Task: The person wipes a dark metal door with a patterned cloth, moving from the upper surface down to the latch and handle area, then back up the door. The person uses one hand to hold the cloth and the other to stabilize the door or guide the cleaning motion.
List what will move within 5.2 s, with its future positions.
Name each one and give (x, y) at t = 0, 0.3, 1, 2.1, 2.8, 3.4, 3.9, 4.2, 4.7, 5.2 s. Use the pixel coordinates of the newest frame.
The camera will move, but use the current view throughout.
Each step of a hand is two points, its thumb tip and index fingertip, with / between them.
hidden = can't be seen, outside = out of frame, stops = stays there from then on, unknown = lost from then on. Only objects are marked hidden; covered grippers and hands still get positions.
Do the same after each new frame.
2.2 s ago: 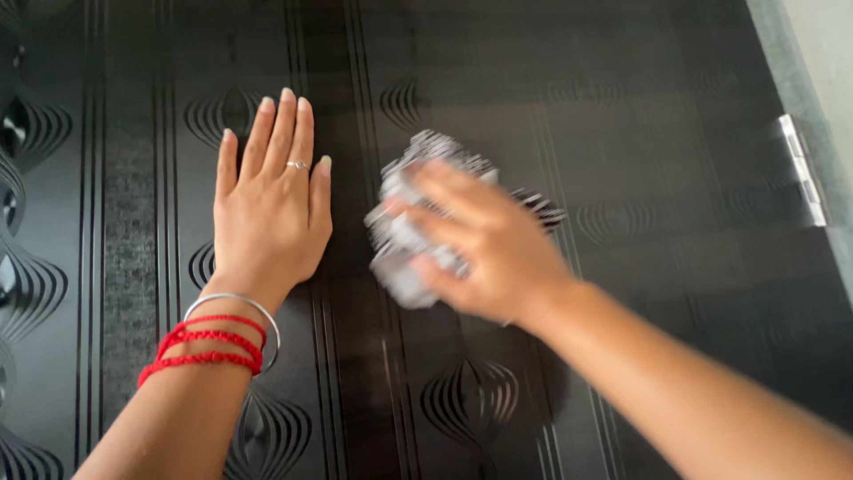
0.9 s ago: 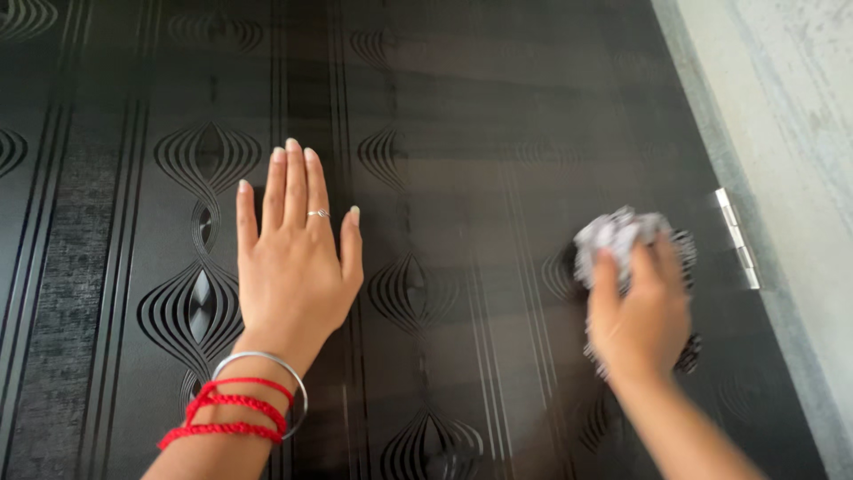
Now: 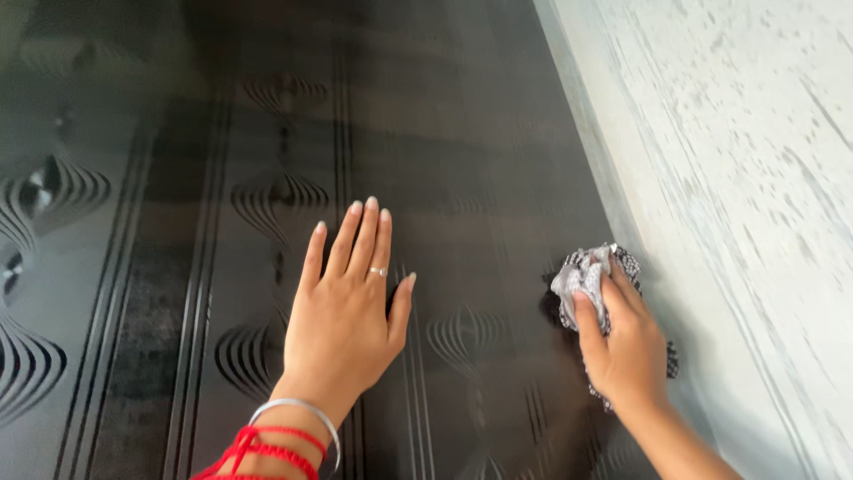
black-and-white patterned cloth: (600, 300) (589, 274) (604, 300) (568, 394) (433, 263) (96, 259) (252, 232) outside outside (183, 343)
left hand: (408, 279)/(379, 211) (440, 302)/(415, 233) (446, 313)/(424, 241) (349, 352)/(345, 270) (100, 285)/(50, 196) (12, 261)/outside outside outside outside outside
right hand: (582, 294)/(595, 264) (572, 264)/(587, 235) (585, 311)/(598, 275) (544, 416)/(562, 370) (406, 285)/(426, 240) (19, 341)/(16, 272) (208, 257)/(233, 213) outside outside (128, 394)/(140, 332)

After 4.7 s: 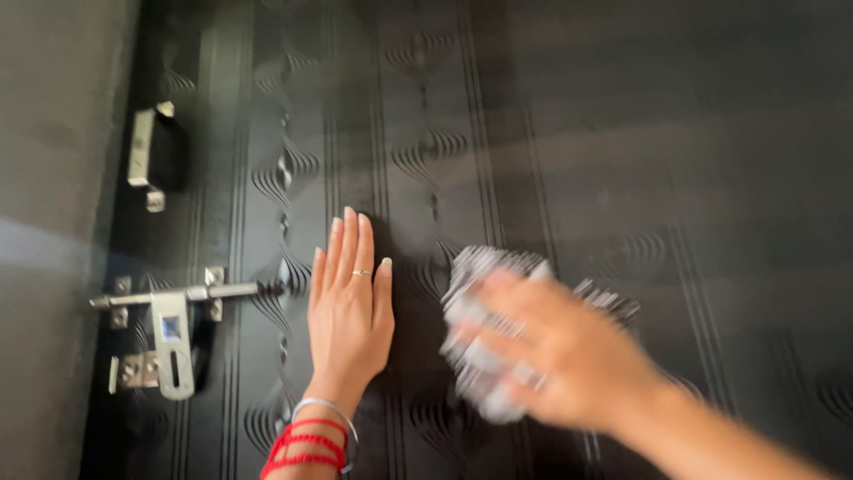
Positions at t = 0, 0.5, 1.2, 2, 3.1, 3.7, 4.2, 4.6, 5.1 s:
black-and-white patterned cloth: (504, 327) (569, 245) outside (723, 309) outside (717, 269) (555, 276) (532, 167) (430, 316)
left hand: (383, 262)/(360, 215) (385, 274)/(364, 223) (401, 293)/(372, 244) (480, 302)/(441, 247) (466, 347)/(452, 284) (454, 350)/(441, 285) (406, 270)/(370, 220) (371, 275)/(332, 225) (360, 258)/(326, 214)
right hand: (508, 376)/(469, 327) (538, 280)/(536, 239) (837, 309)/outside (693, 348)/(704, 307) outside (672, 294)/(689, 248) (537, 319)/(516, 267) (497, 196)/(502, 158) (373, 383)/(360, 361)

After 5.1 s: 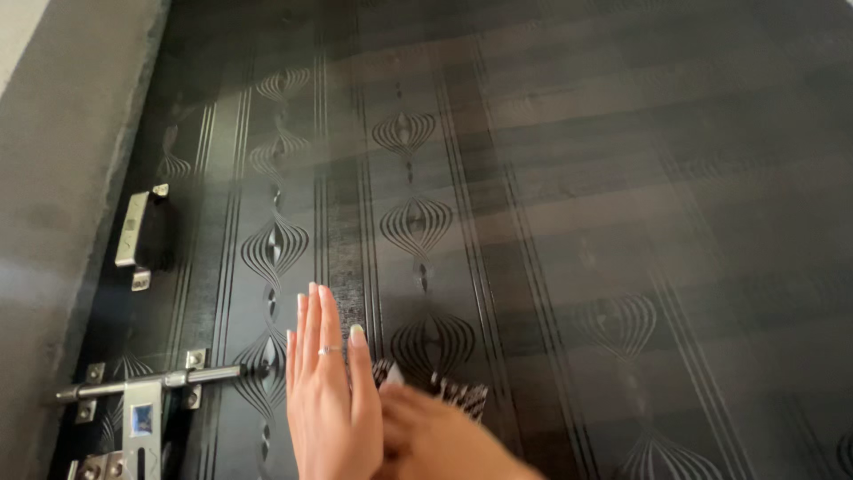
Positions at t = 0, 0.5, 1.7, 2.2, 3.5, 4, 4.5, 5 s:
black-and-white patterned cloth: (426, 392) (665, 256) (612, 294) (795, 238) outside (463, 407) (354, 392) (293, 427)
left hand: (352, 336)/(317, 291) (380, 331)/(335, 286) (446, 271)/(392, 235) (452, 272)/(401, 232) (459, 288)/(416, 239) (373, 397)/(363, 332) (257, 470)/(251, 398) outside/(79, 446)
right hand: (367, 474)/(353, 449) (632, 278)/(637, 232) (596, 336)/(577, 287) (750, 248)/(762, 205) outside (445, 442)/(434, 379) (325, 432)/(325, 376) (265, 468)/(252, 409)

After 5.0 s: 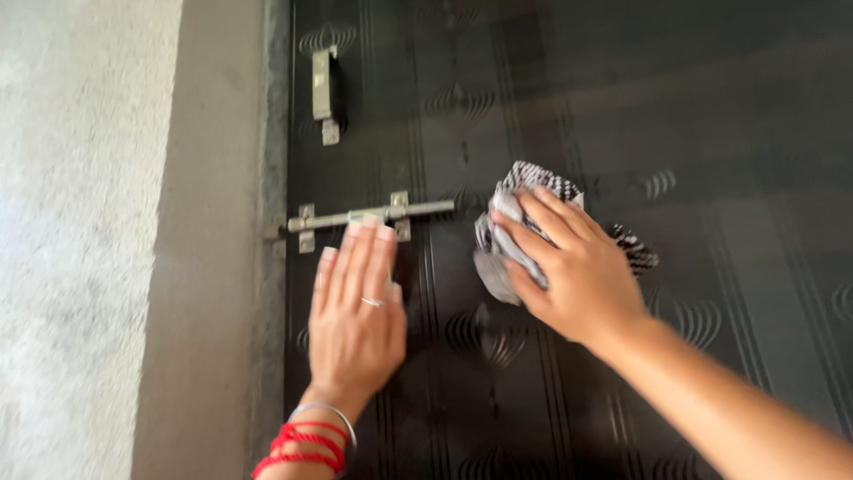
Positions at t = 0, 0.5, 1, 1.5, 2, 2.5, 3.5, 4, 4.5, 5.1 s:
black-and-white patterned cloth: (536, 229) (452, 256) (409, 296) (382, 318) (396, 260) (384, 301) (384, 307) (389, 312) (526, 267) (524, 278)
silver slotted latch hasp: (367, 217) (367, 217) (356, 242) (341, 225) (339, 232) (339, 235) (339, 234) (339, 241) (343, 255) (369, 254)
left hand: (393, 289)/(381, 228) (399, 293)/(324, 241) (369, 262)/(324, 218) (352, 259)/(346, 225) (349, 249)/(322, 215) (346, 252)/(324, 221) (348, 258)/(322, 230) (359, 285)/(339, 256) (366, 298)/(349, 268) (441, 297)/(433, 252)
right hand: (509, 263)/(497, 216) (436, 289)/(421, 240) (397, 330)/(382, 290) (370, 354)/(358, 313) (352, 291)/(348, 255) (372, 332)/(363, 283) (373, 354)/(351, 298) (372, 372)/(359, 326) (504, 302)/(502, 261) (515, 316)/(513, 279)

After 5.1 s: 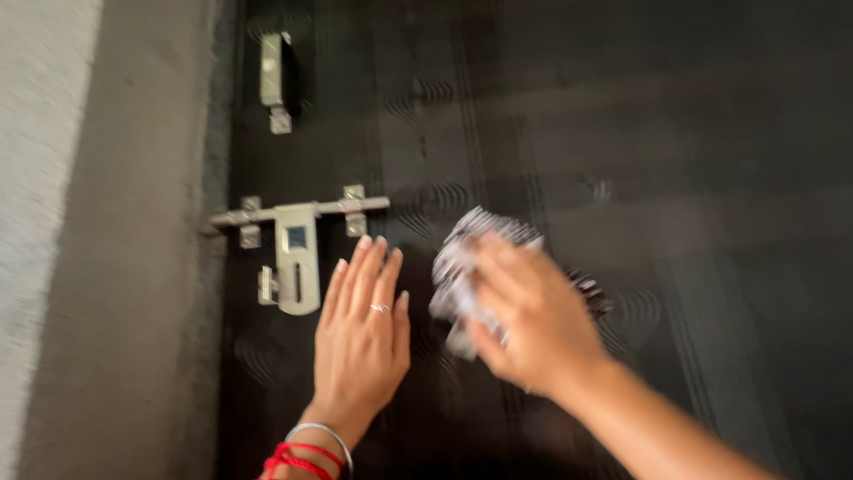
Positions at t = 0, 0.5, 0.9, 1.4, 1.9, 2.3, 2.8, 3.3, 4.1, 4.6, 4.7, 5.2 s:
black-and-white patterned cloth: (485, 275) (582, 317) (834, 312) (820, 200) (702, 228) (615, 249) (477, 227) (464, 255) (413, 238) (406, 256) (429, 245) (412, 311)
left hand: (401, 295)/(393, 247) (422, 291)/(405, 237) (439, 254)/(396, 220) (454, 234)/(400, 212) (458, 238)/(406, 214) (516, 259)/(463, 220) (433, 350)/(440, 295) (376, 361)/(371, 325) (368, 301)/(304, 226) (370, 309)/(310, 225) (374, 310)/(310, 227) (353, 272)/(302, 226)
right hand: (477, 313)/(475, 276) (574, 357)/(571, 314) (815, 344)/(816, 309) (802, 235)/(798, 199) unknown

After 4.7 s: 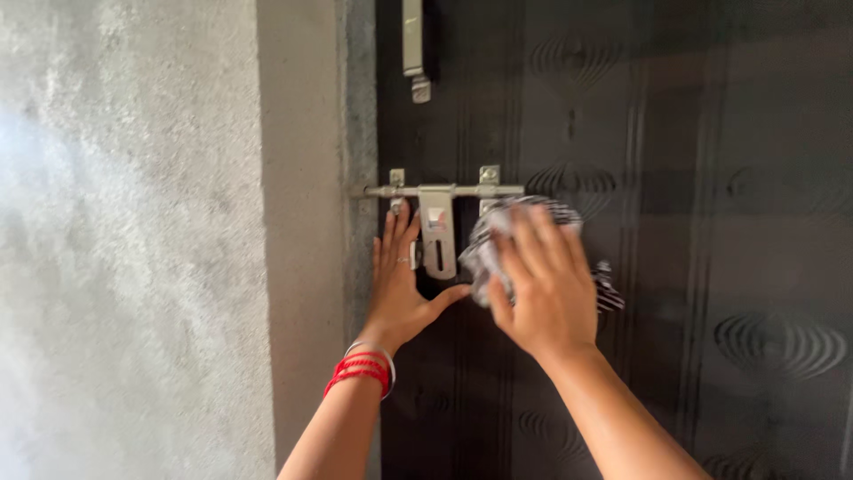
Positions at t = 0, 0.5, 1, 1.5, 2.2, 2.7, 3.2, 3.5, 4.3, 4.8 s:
black-and-white patterned cloth: (520, 251) (497, 305) (488, 266) (645, 250) (476, 320) (438, 254) (438, 217) (444, 276) (452, 279) (439, 221)
left hand: (465, 291)/(415, 212) (449, 262)/(407, 215) (418, 267)/(395, 222) (415, 264)/(400, 224) (409, 263)/(399, 225) (408, 278)/(401, 230) (412, 270)/(407, 235) (408, 281)/(401, 231) (406, 283)/(401, 232) (407, 274)/(405, 244)
right hand: (490, 275)/(490, 234) (492, 334)/(482, 300) (467, 297)/(478, 268) (597, 281)/(618, 247) (471, 348)/(455, 311) (428, 282)/(425, 255) (431, 241)/(435, 223) (434, 298)/(431, 272) (441, 305)/(435, 280) (431, 245)/(420, 214)

